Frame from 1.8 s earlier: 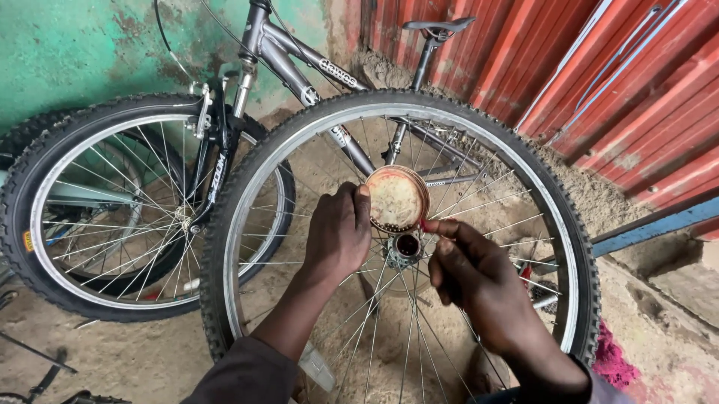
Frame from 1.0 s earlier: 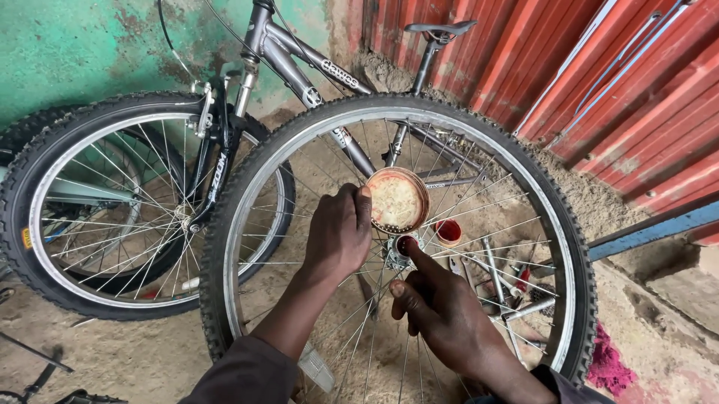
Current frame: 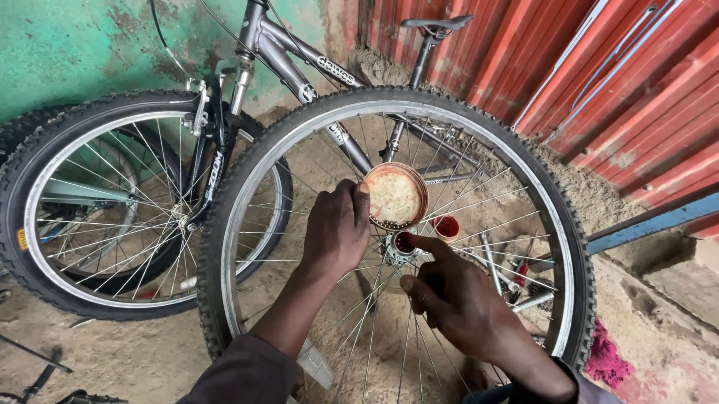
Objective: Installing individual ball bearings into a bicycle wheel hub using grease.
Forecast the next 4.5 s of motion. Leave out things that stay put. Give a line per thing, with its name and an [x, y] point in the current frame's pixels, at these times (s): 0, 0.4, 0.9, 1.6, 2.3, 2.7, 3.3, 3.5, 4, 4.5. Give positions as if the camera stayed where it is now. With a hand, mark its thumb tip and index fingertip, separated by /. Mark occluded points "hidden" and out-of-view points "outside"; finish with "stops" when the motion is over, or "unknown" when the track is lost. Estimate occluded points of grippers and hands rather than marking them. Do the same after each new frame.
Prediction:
right hand: [405, 280]/[401, 244] [399, 285]/[399, 245] [401, 287]/[397, 249] [405, 284]/[399, 256] [409, 280]/[399, 246] [408, 282]/[398, 247] [409, 281]/[398, 246] [404, 281]/[394, 246] [410, 278]/[402, 253] [428, 255]/[432, 229]

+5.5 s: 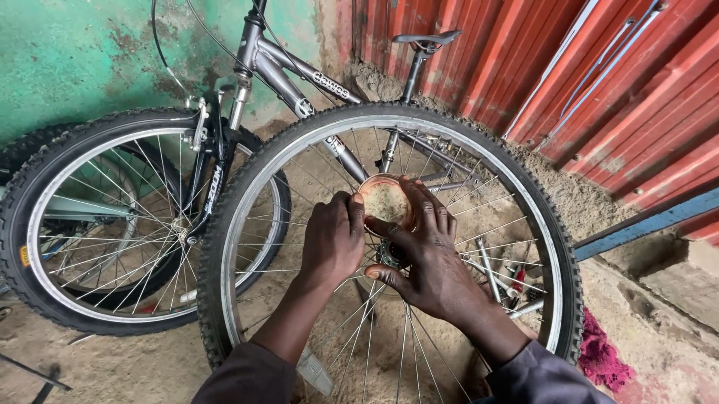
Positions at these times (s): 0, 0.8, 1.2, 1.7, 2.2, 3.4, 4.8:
round copper-colored lid with ball bearings: [385, 203] [386, 204] [384, 204] [386, 203] [382, 201] [346, 185] [380, 205]
detached bicycle wheel with open hub: [392, 252] [392, 252] [392, 252] [392, 252] [394, 249] [401, 228] [404, 256]
left hand: [359, 197]/[358, 218] [358, 195]/[356, 215] [356, 196]/[356, 214] [353, 195]/[354, 215] [353, 193]/[353, 213] [306, 184]/[325, 210] [342, 200]/[350, 222]
right hand: [364, 272]/[366, 223] [434, 235]/[445, 206] [423, 255]/[424, 237] [418, 264]/[423, 232] [432, 269]/[435, 217] [423, 249]/[460, 214] [414, 280]/[421, 252]

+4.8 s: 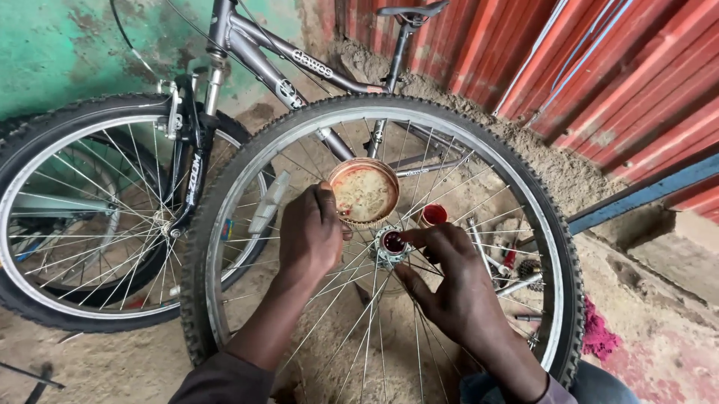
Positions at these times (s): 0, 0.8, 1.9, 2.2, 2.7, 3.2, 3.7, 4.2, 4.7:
right hand: [399, 270]/[405, 241] [389, 279]/[390, 249] [391, 279]/[396, 249] [383, 280]/[391, 252] [388, 284]/[386, 240] [387, 288]/[387, 247] [383, 290]/[384, 251] [374, 294]/[380, 243] [381, 283]/[386, 239]

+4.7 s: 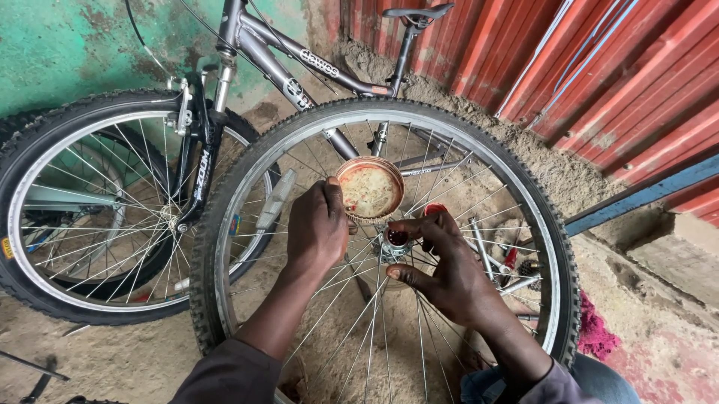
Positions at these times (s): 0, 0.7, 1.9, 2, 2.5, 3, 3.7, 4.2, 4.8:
right hand: [388, 277]/[393, 234] [365, 242]/[362, 206] [395, 206]/[401, 200] [407, 201]/[413, 196] [399, 264]/[399, 232] [398, 264]/[402, 242] [408, 263]/[402, 246] [407, 266]/[399, 247] [413, 254]/[425, 208]

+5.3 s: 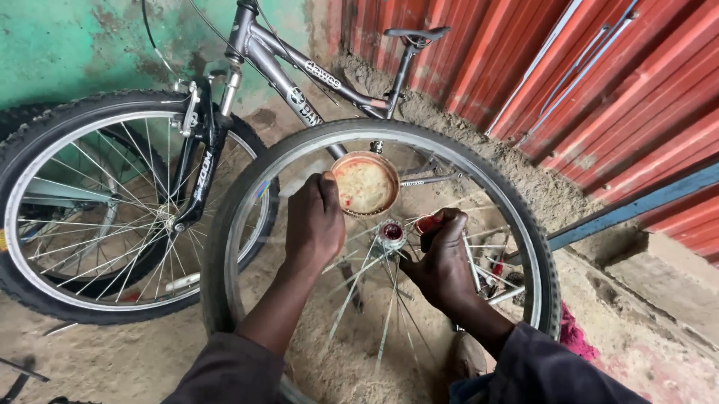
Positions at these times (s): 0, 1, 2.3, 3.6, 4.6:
right hand: [403, 252]/[434, 221] [391, 263]/[435, 260] [370, 234]/[379, 198] [378, 226]/[386, 194] [426, 246]/[391, 241]

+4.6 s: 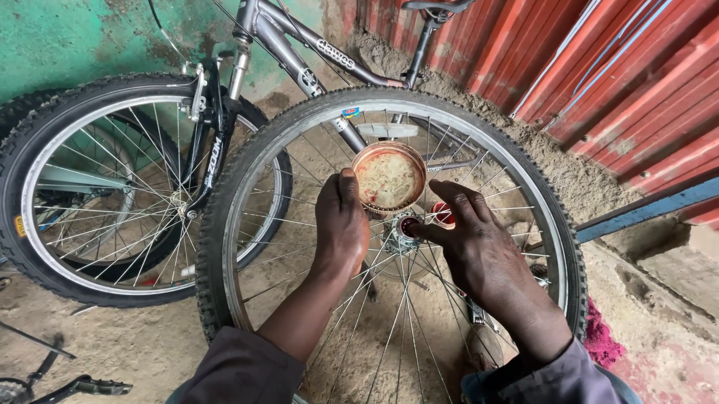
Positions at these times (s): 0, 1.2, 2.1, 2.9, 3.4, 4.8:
left hand: [342, 172]/[361, 188] [342, 170]/[362, 188] [365, 174]/[371, 202] [351, 173]/[362, 197] stops
right hand: [454, 237]/[417, 231] [422, 253]/[401, 228] [387, 245]/[382, 208] [461, 199]/[469, 194] [415, 249]/[417, 219] [417, 268]/[411, 231]

